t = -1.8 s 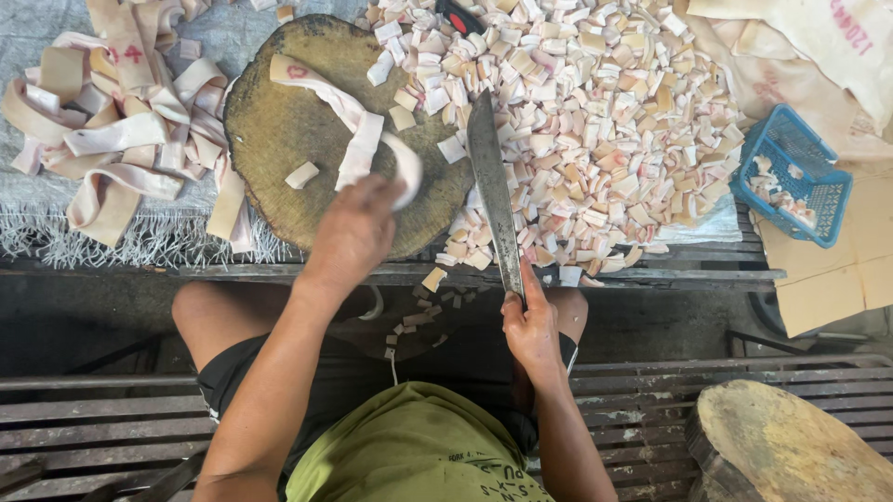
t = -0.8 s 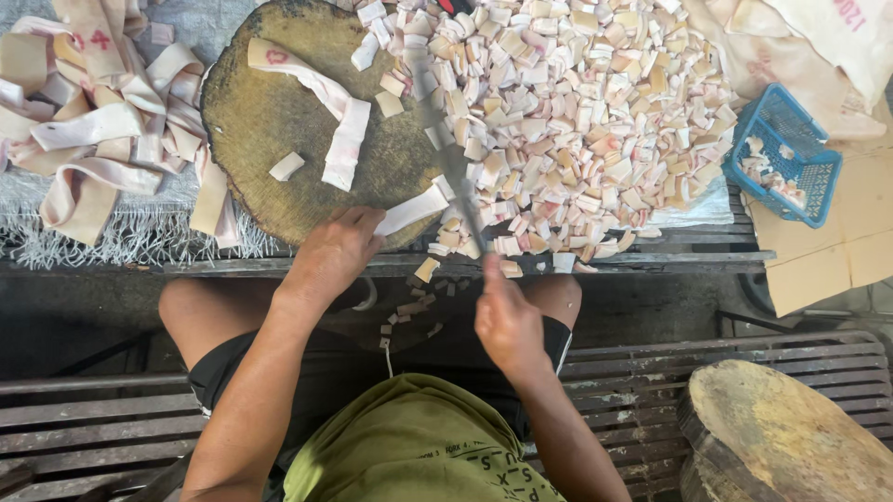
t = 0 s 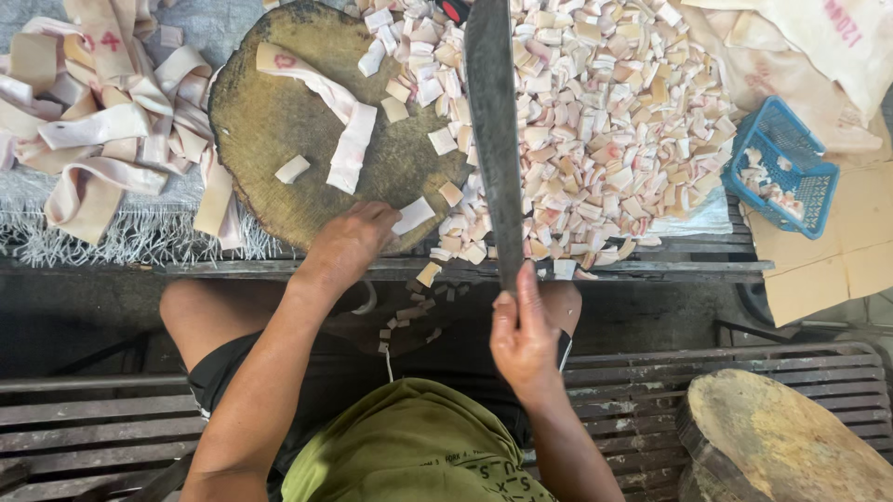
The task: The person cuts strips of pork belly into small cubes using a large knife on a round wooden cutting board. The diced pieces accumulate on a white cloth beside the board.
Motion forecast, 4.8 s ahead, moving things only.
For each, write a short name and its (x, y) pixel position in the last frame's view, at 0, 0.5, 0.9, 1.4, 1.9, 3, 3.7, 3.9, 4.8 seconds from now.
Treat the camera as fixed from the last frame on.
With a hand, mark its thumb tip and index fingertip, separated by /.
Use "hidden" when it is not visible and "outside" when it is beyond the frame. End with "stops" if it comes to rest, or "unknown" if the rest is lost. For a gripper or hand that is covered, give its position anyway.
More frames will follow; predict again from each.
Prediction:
large knife: (500, 174) (454, 182) (444, 216) (478, 216) (563, 162) (413, 199) (474, 173) (406, 210) (460, 197)
pork strip with red stamp: (315, 79) (315, 79) (315, 79) (315, 79) (315, 79) (315, 79) (315, 79) (315, 79) (333, 94)
short white pork strip: (352, 149) (352, 149) (354, 143) (376, 140) (406, 212) (403, 219) (402, 220) (399, 225) hidden
left hand: (392, 239)/(396, 220) (369, 221)/(357, 194) (358, 184)/(329, 151) (371, 171)/(361, 134) (383, 245)/(377, 196) (386, 245)/(381, 219) (399, 241)/(391, 216) (387, 234)/(376, 213) (335, 94)/(325, 79)
right hand: (505, 299)/(520, 261) (477, 310)/(489, 269) (486, 328)/(494, 283) (501, 303)/(513, 264) (527, 290)/(560, 263) (465, 301)/(462, 256) (495, 304)/(511, 264) (461, 317)/(459, 272) (490, 282)/(499, 243)

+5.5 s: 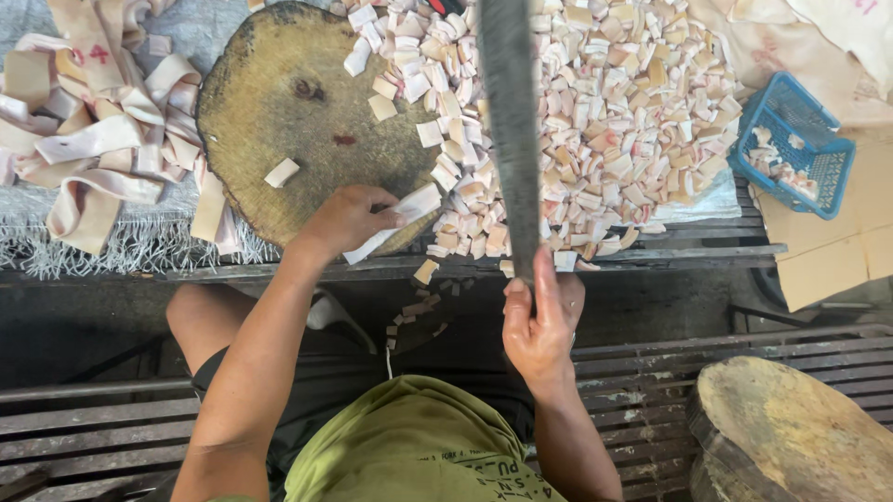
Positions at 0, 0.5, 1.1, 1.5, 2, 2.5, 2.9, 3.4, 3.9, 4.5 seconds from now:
large knife: (516, 153) (501, 165) (426, 183) (497, 150) (444, 161) (412, 212) (423, 195) (483, 169) (510, 163) (406, 146)
small pork piece: (282, 173) (282, 173) (282, 173) (282, 173) (282, 173) (282, 173) (282, 173) (282, 173) (436, 131) hidden
left hand: (406, 222)/(395, 203) (349, 261)/(347, 225) (344, 255)/(362, 237) (356, 250)/(374, 230) (366, 248)/(381, 228) (371, 243)/(380, 229) (376, 242)/(378, 228) (377, 213)/(372, 186) (431, 138)/(423, 114) (294, 202)/(266, 169)
right hand: (521, 287)/(541, 252) (507, 289)/(527, 249) (473, 293)/(481, 253) (501, 294)/(516, 255) (474, 294)/(483, 253) (460, 302)/(468, 262) (482, 310)/(485, 270) (509, 265)/(516, 223) (524, 250)/(540, 208) (444, 188)/(440, 158)

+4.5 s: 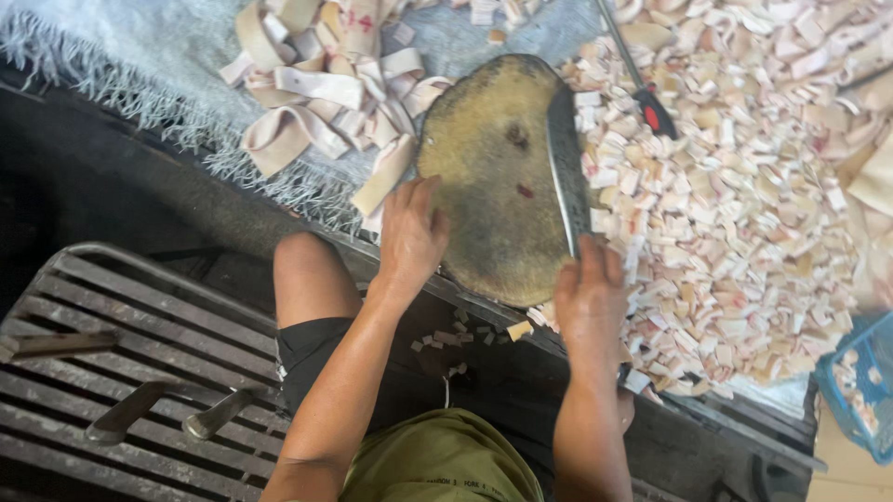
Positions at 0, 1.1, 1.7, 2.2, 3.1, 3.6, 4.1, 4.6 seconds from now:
large knife: (576, 223) (574, 229) (574, 229) (574, 229) (570, 215) (637, 267) (730, 308) (584, 253)
bunch of pork strips: (370, 123) (356, 120) (323, 79) (314, 58) (463, 143) (475, 144) stops
long pale pork strip: hidden hidden hidden hidden hidden (537, 230) (530, 241) (524, 250)
left hand: (438, 211)/(435, 174) (335, 140)/(324, 130) (328, 68)/(309, 43) (334, 86)/(313, 43) (477, 116)/(453, 112) (565, 245)/(546, 219) unknown
right hand: (571, 265)/(581, 239) (391, 125)/(430, 92) (340, 96)/(348, 43) (329, 95)/(350, 45) (555, 294)/(581, 290) (567, 340)/(578, 331) (636, 360)/(639, 355) (548, 346)/(574, 314)

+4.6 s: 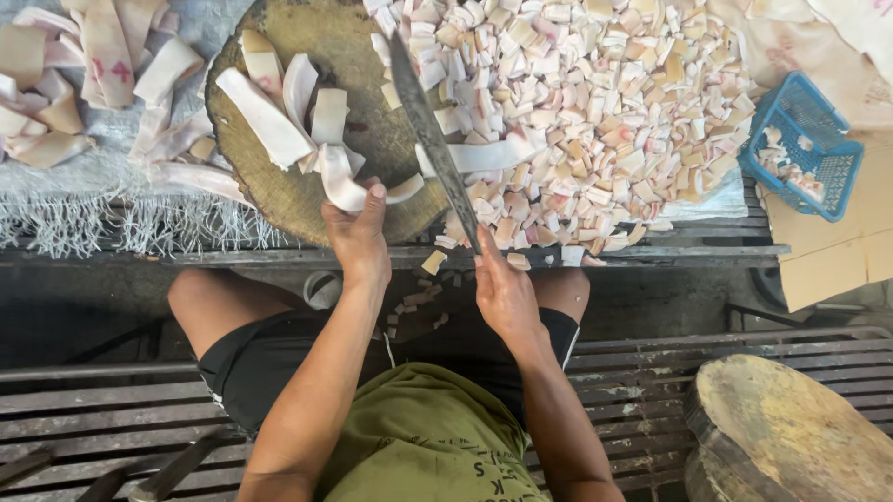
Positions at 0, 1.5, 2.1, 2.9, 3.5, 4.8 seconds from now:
large knife: (442, 160) (451, 175) (490, 145) (453, 171) (448, 159) (419, 197)
long pale pork strip: (407, 185) (416, 194) (396, 204) (379, 213) (399, 204) (401, 198)
wide white pork strip: (481, 155) (474, 138) stops
left hand: (380, 187)/(350, 180) (403, 219)/(403, 188) (368, 238)/(364, 198) (311, 246)/(341, 220) (350, 227)/(365, 207) (371, 206)/(388, 192)
right hand: (479, 265)/(485, 224) (492, 280)/(495, 233) (510, 276)/(521, 235) (493, 297)/(497, 253) (487, 295)/(499, 254) (472, 302)/(474, 257)

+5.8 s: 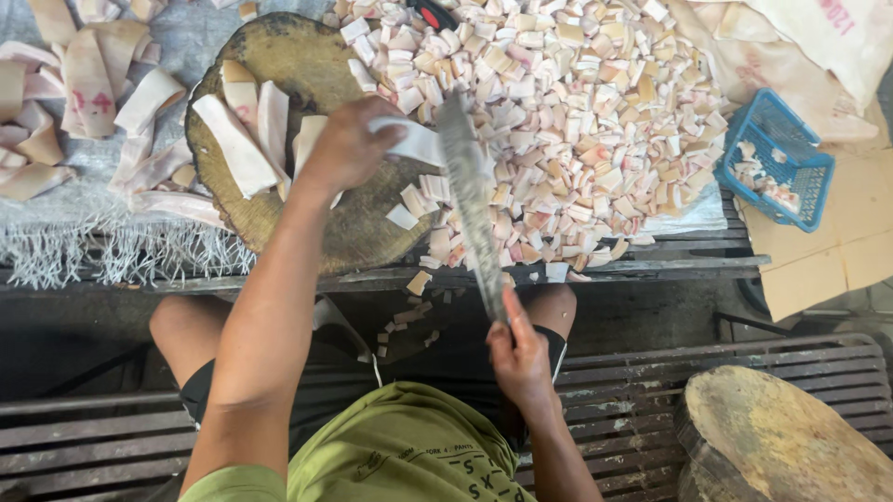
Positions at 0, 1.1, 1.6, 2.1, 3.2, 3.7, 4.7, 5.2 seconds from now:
large knife: (474, 223) (510, 164) (480, 161) (457, 166) (432, 199) (419, 194) (431, 188) (455, 176)
wide white pork strip: (423, 144) (380, 216) (372, 221) (372, 216) (360, 219) (370, 217) (380, 219) (387, 217)
left hand: (405, 128)/(402, 119) (338, 229)/(338, 220) (337, 229)/(336, 221) (343, 231)/(343, 221) (342, 257)/(333, 215) (336, 248)/(330, 219) (364, 242)/(359, 212) (376, 236)/(370, 208)
right hand: (500, 328)/(510, 287) (526, 289)/(538, 249) (507, 294)/(518, 253) (492, 295)/(501, 249) (479, 309)/(479, 264) (469, 302)/(467, 260) (474, 300)/(476, 258) (485, 300)/(491, 260)

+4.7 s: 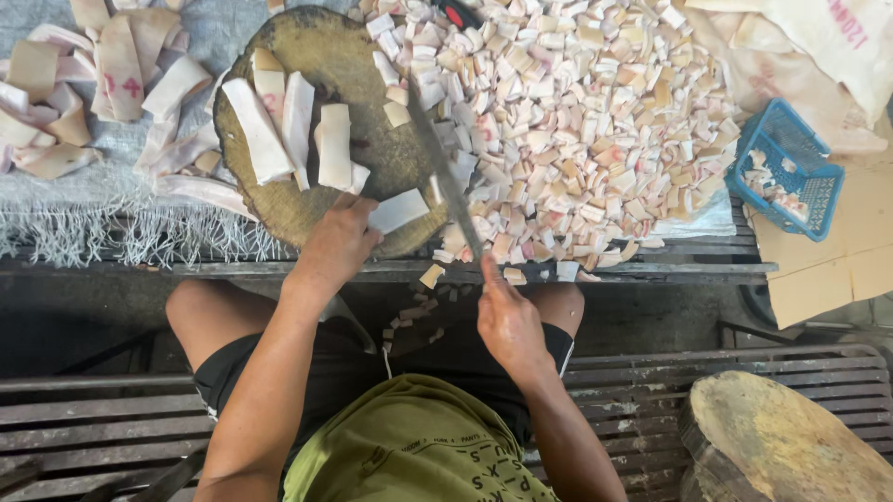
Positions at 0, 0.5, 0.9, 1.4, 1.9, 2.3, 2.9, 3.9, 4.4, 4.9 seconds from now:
large knife: (446, 184) (471, 173) (445, 187) (449, 191) (465, 188) (471, 183) (449, 182) (436, 204) (420, 217) (428, 240)
short cream pork strip: (333, 144) (333, 144) (333, 144) (333, 144) (331, 132) (407, 146) (416, 215) (415, 212) (404, 214) hidden
left hand: (378, 235)/(375, 205) (391, 229)/(386, 202) (400, 229)/(394, 201) (362, 202)/(352, 162) (326, 153)/(312, 134) (380, 192)/(391, 172) (391, 245)/(391, 222) (378, 234)/(398, 213) (370, 207)/(361, 185) (325, 139)/(315, 127)
right hand: (485, 296)/(489, 254) (496, 296)/(505, 256) (482, 305)/(488, 261) (478, 311)/(488, 268) (496, 288)/(501, 248) (502, 276)/(506, 239) (490, 300)/(501, 260) (482, 306)/(488, 264) (474, 319)/(480, 273) (486, 340)/(484, 291)

